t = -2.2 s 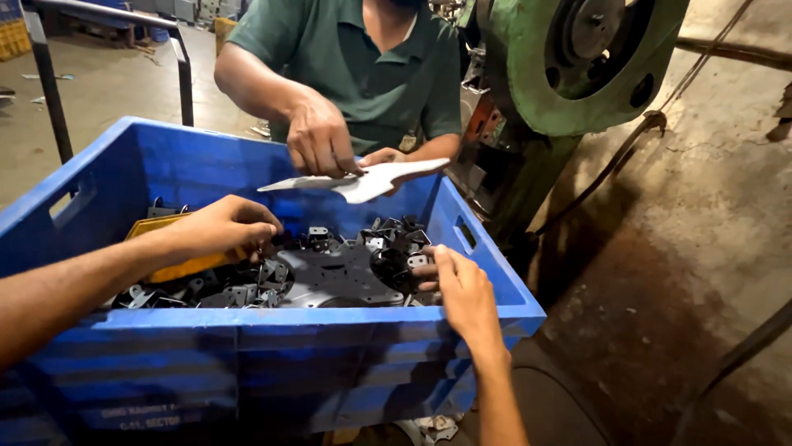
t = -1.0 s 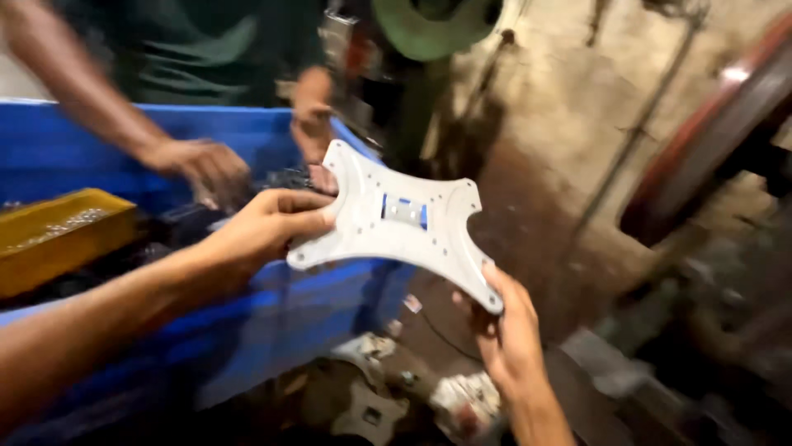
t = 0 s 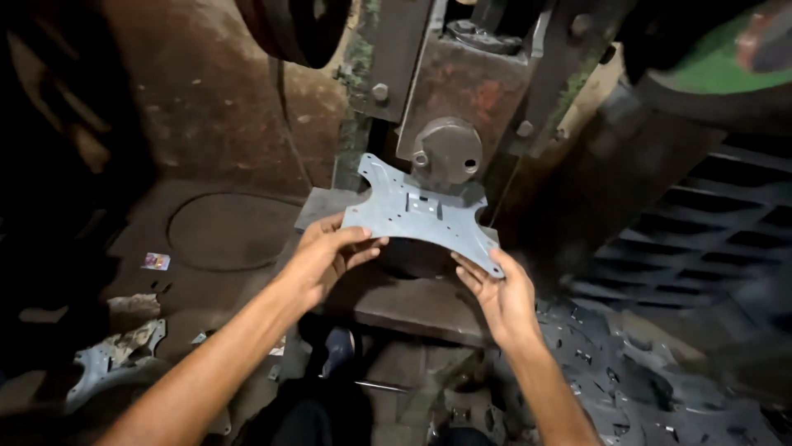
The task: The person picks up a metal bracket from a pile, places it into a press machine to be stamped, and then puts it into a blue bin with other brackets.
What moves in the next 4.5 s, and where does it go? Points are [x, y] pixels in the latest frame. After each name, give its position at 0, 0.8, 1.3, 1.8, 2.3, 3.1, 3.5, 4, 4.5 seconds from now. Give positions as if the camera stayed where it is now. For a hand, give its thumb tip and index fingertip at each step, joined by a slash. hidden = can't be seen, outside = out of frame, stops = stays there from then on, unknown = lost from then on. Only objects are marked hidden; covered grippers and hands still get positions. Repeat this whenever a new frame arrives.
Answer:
gray X-shaped metal bracket: [423, 206] [413, 184] [412, 185] [412, 191] [411, 203] [467, 253] outside outside outside
left hand: [367, 233]/[376, 220] [364, 186]/[376, 183] [362, 185]/[371, 185] [364, 191]/[372, 191] [364, 213]/[376, 202] [394, 236]/[413, 253] [480, 400]/[472, 402] [479, 416]/[481, 412] unknown
right hand: [495, 251]/[476, 240] [489, 210]/[472, 207] [489, 210]/[471, 208] [488, 217]/[472, 215] [482, 231]/[465, 226] [558, 288]/[517, 279] outside outside outside

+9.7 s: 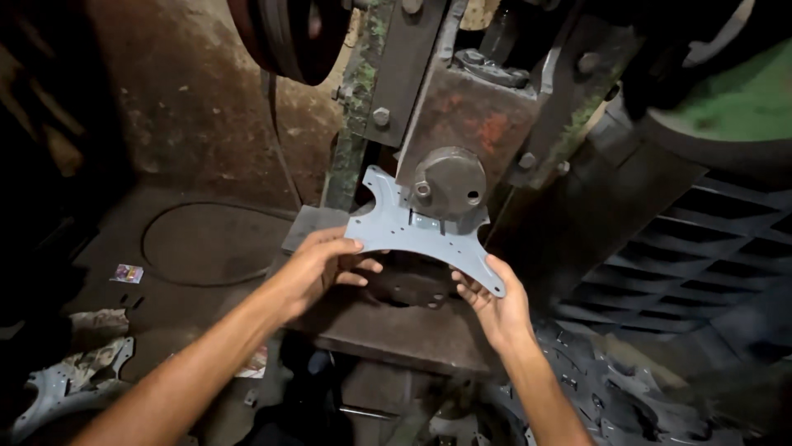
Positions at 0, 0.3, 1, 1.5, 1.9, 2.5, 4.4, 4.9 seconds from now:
gray X-shaped metal bracket: [427, 225] [417, 215] [421, 212] [416, 222] [416, 232] [461, 271] hidden hidden
left hand: [357, 244]/[377, 238] [355, 223]/[373, 223] [356, 206]/[371, 212] [353, 225]/[369, 228] [356, 239]/[374, 238] [385, 249]/[401, 266] outside unknown
right hand: [492, 257]/[467, 255] [489, 242]/[464, 242] [488, 230]/[463, 232] [483, 244]/[462, 246] [482, 253]/[456, 255] [540, 290]/[505, 295] unknown

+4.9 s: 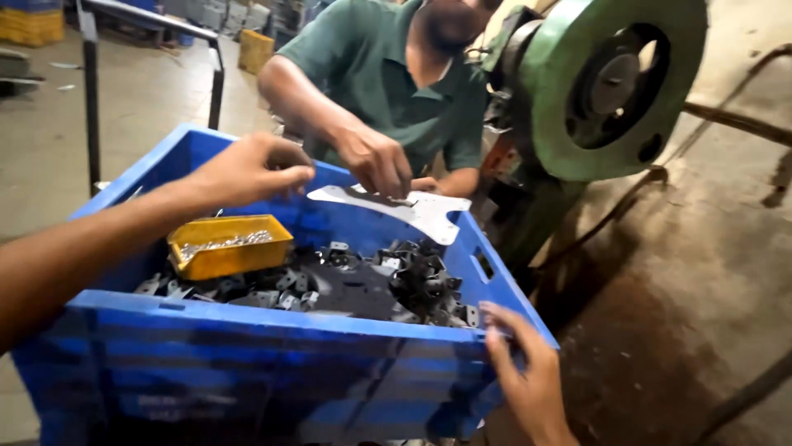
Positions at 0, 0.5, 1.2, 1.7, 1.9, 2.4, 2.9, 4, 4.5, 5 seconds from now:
gray X-shaped metal bracket: [394, 206] [394, 206] [394, 206] [444, 232] [463, 243] outside outside outside outside outside
left hand: [308, 178]/[310, 182] [290, 249]/[290, 245] [298, 250]/[296, 247] [299, 269]/[299, 260] [286, 267]/[288, 259] [453, 444]/[463, 441] outside outside outside outside
right hand: [490, 331]/[488, 307] [493, 265]/[470, 265] [517, 255]/[472, 261] [517, 278]/[498, 269] [544, 310]/[520, 297] outside outside outside outside outside

